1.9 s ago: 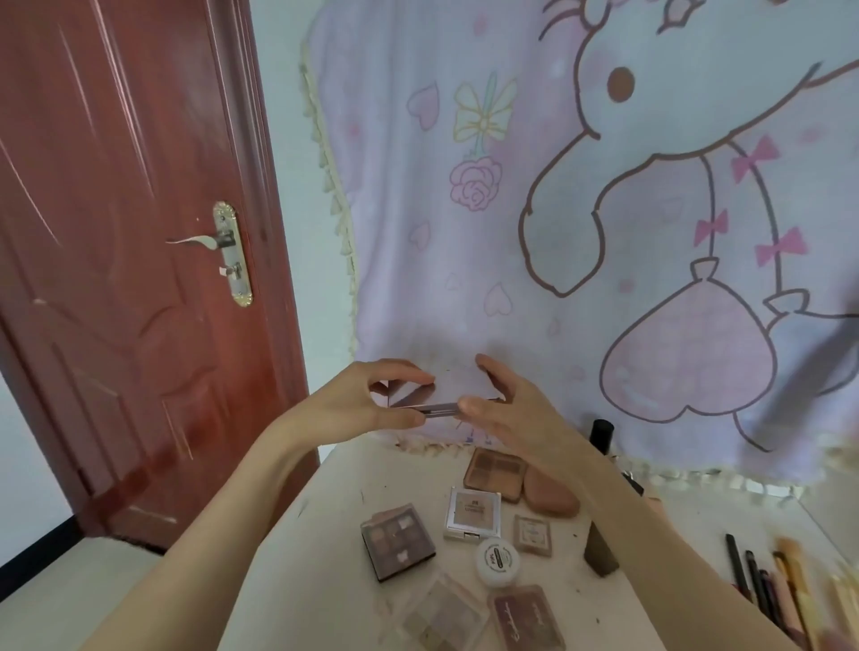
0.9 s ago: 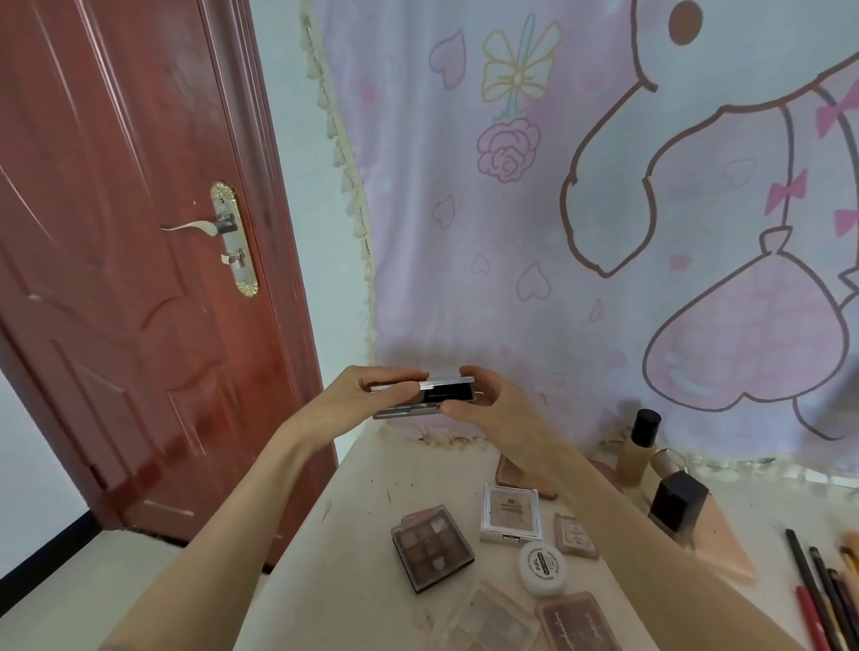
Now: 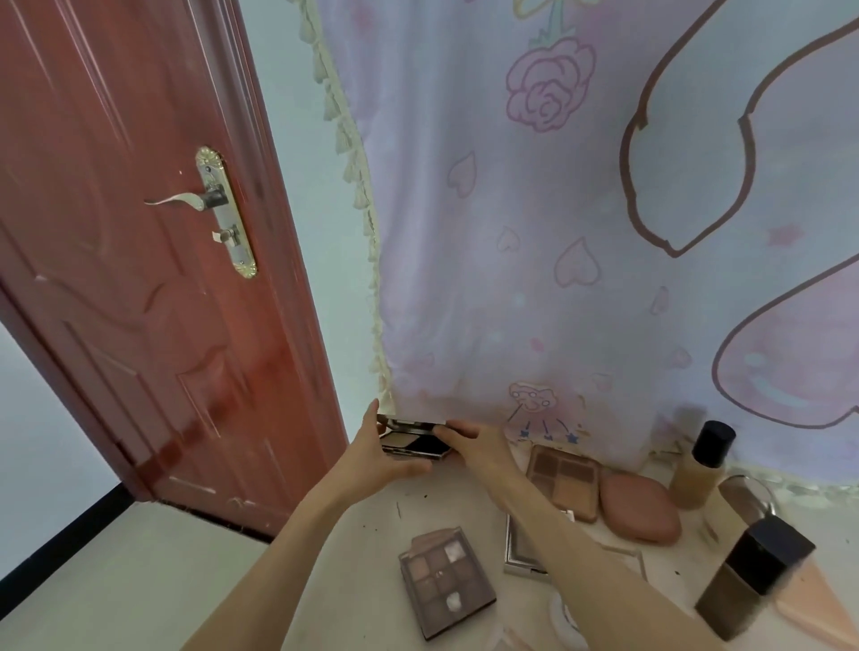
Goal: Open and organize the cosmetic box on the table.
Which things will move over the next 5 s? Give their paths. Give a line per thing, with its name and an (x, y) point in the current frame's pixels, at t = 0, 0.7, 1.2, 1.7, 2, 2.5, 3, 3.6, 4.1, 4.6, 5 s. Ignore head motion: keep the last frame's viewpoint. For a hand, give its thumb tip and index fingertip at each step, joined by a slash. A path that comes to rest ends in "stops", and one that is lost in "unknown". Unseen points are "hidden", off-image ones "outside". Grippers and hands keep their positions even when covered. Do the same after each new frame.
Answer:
silver mirrored powder compact: (413, 438) (418, 429) (423, 416) (446, 412) (456, 438) (456, 508) stops
tan contour palette: (562, 482) (562, 482) (562, 482) (562, 482) (562, 482) (554, 486) (556, 488) (507, 442) (485, 429) (502, 444) (485, 451)
left hand: (430, 462)/(377, 396) (419, 472)/(366, 414) (415, 465)/(377, 415) (411, 465)/(386, 431) (409, 458)/(381, 418) (397, 502)/(396, 469) (396, 504)/(397, 466) (469, 491)/(428, 413) (541, 482)/(468, 372) (499, 440)/(450, 380) (523, 453)/(439, 378)
right hand: (436, 430)/(434, 425) (441, 419)/(445, 438) (449, 413)/(452, 428) (448, 411)/(450, 428) (478, 420)/(477, 420) (525, 486)/(529, 463) (528, 492)/(538, 478) (487, 402)/(497, 426) (511, 438)/(499, 465) (533, 463)/(548, 451) (528, 478)/(519, 475)

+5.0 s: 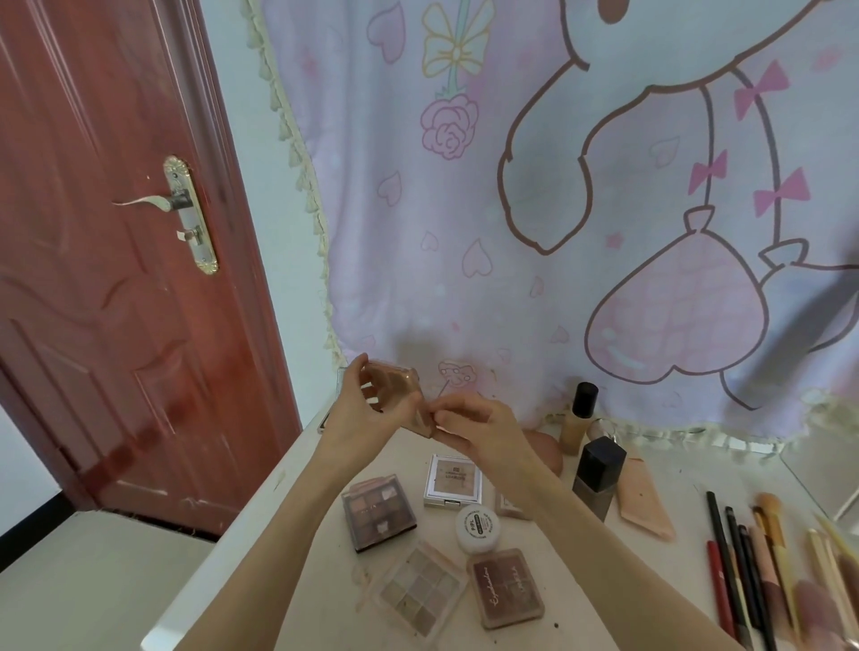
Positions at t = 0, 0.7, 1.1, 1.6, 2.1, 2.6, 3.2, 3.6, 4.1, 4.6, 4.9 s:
tan contour palette: (400, 395) (433, 404) (424, 388) (442, 398) (419, 395) (421, 399) (422, 403) (421, 403) (429, 398) stops
white square compact: (454, 482) (454, 482) (454, 482) (454, 482) (454, 482) (454, 482) (454, 482) (454, 482) (444, 481) (449, 432) (460, 423)
left hand: (427, 394)/(370, 346) (412, 430)/(448, 385) (413, 387)/(436, 377) (418, 423)/(442, 390) (396, 384)/(414, 373) (404, 370)/(423, 368) (419, 368)/(427, 367) (412, 371)/(425, 365) (420, 413)/(425, 381) (413, 449)/(411, 406) (470, 462)/(463, 407)
right hand: (433, 415)/(424, 411) (427, 411)/(422, 384) (438, 382)/(442, 353) (417, 408)/(427, 386) (417, 423)/(421, 390) (432, 451)/(423, 426) (420, 457)/(428, 441) (416, 456)/(429, 442) (423, 486)/(443, 476) (429, 445)/(441, 435) (457, 413)/(448, 423)

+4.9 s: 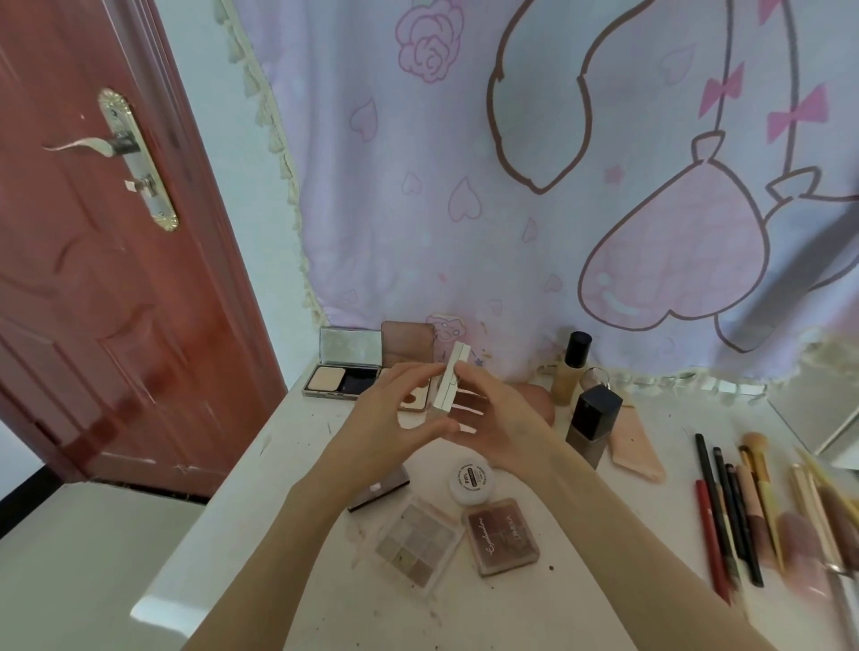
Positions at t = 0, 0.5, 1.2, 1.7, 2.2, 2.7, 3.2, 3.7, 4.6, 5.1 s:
left hand: (463, 417)/(454, 360) (427, 382)/(448, 358) (432, 405)/(463, 369) (429, 403)/(457, 377) (433, 377)/(459, 360) (441, 347)/(465, 337) (455, 340)/(468, 335) (457, 335)/(464, 335) (440, 351)/(461, 335) (407, 406)/(419, 386)
right hand: (448, 368)/(439, 378) (479, 351)/(449, 366) (439, 393)/(454, 372) (437, 395)/(451, 376) (447, 409)/(447, 365) (460, 395)/(451, 377) (475, 413)/(475, 393) (481, 408)/(473, 391) (454, 411)/(453, 389) (426, 446)/(419, 432)

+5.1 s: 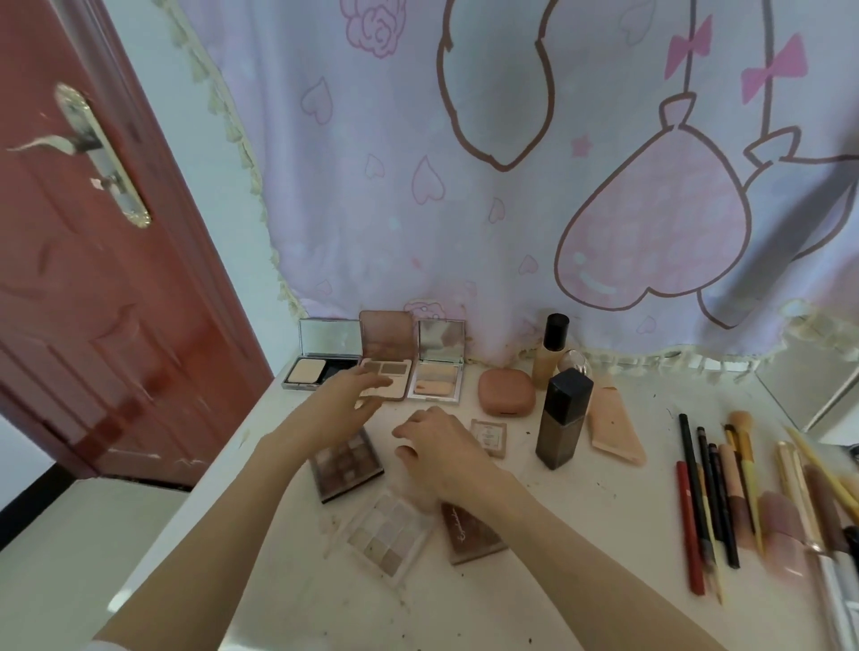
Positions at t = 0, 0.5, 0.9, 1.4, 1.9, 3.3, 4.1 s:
dark nine-pan eyeshadow palette: (346, 466) (347, 460) (372, 402) (385, 410) (332, 393) (287, 405) (288, 403)
left hand: (382, 396)/(395, 375) (356, 484)/(359, 422) (387, 435)/(373, 357) (392, 442)/(399, 372) (326, 369)/(347, 358) (280, 355)/(300, 357) (288, 360)/(304, 345)
right hand: (399, 436)/(394, 422) (380, 458)/(375, 457) (387, 386)/(361, 410) (392, 386)/(364, 408) (352, 393)/(328, 391) (313, 423)/(309, 415) (286, 454)/(290, 416)

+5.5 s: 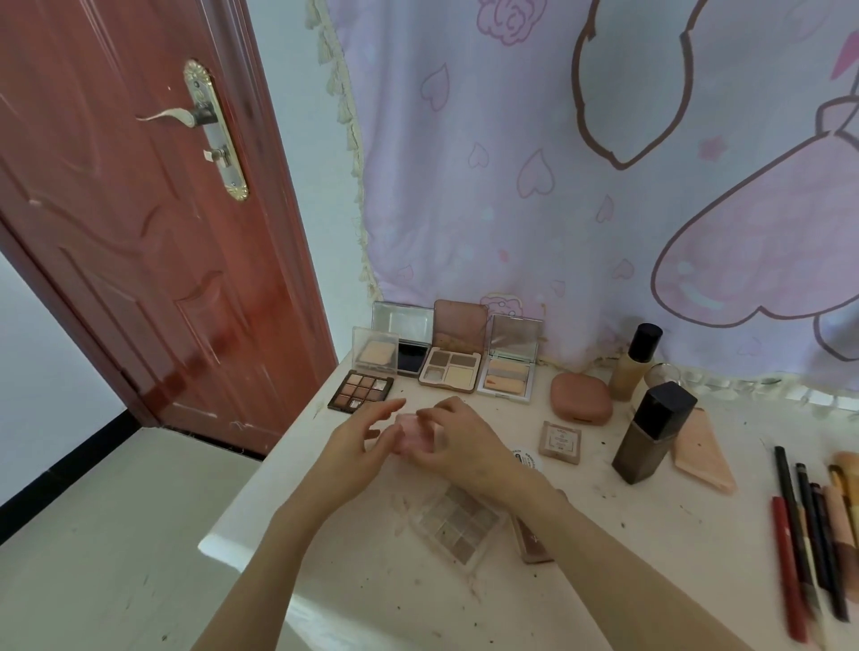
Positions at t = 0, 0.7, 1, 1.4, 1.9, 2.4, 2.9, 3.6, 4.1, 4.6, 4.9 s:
small pink blush compact: (412, 434) (463, 434) (472, 444) (462, 449) (427, 430) (413, 416) (406, 410) (403, 396) (423, 407) stops
clear pastel eyeshadow palette: (458, 525) (458, 525) (458, 525) (458, 525) (458, 525) (458, 525) (458, 525) (458, 525) (458, 525) (466, 522) (461, 461)
left hand: (395, 422)/(408, 397) (451, 433)/(457, 417) (458, 442)/(469, 420) (453, 437)/(466, 415) (418, 405)/(415, 383) (414, 436)/(388, 405) (410, 420)/(377, 403) (399, 418)/(374, 401) (425, 449)/(422, 434) (484, 545)/(454, 455) (471, 461)/(446, 413)
right hand: (397, 444)/(412, 415) (461, 432)/(471, 401) (462, 455)/(475, 412) (452, 471)/(465, 407) (440, 400)/(430, 408) (430, 379)/(422, 391) (439, 382)/(428, 391) (429, 384)/(423, 377) (478, 443)/(467, 436) (483, 483)/(466, 469) (486, 449)/(470, 439)

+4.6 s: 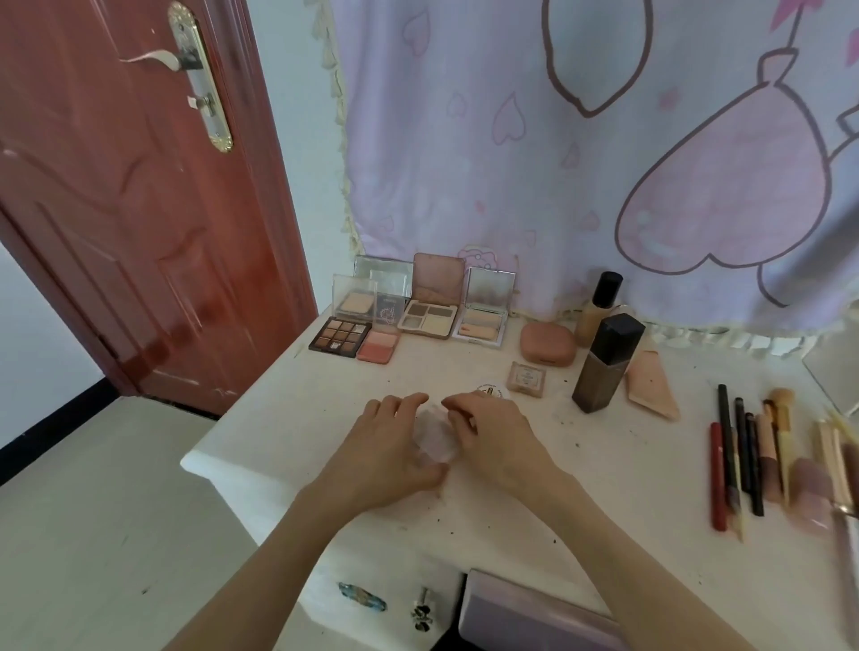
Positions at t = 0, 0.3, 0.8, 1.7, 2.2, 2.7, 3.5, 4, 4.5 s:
clear pastel eyeshadow palette: (434, 432) (424, 362) (468, 338) (489, 342) (448, 335) (425, 340) (422, 344) (419, 353) (419, 353)
left hand: (450, 459)/(426, 384) (438, 373)/(417, 334) (499, 380)/(487, 306) (489, 358)/(510, 294) (454, 287)/(467, 287) (434, 278)/(442, 282) (444, 290)/(448, 289) (449, 309)/(459, 300) (520, 464)/(512, 436)
right hand: (452, 406)/(437, 398) (453, 367)/(441, 364) (485, 324)/(441, 335) (503, 322)/(457, 332) (467, 341)/(447, 339) (444, 344)/(438, 340) (428, 372)/(444, 350) (477, 343)/(472, 328) (520, 436)/(514, 396)

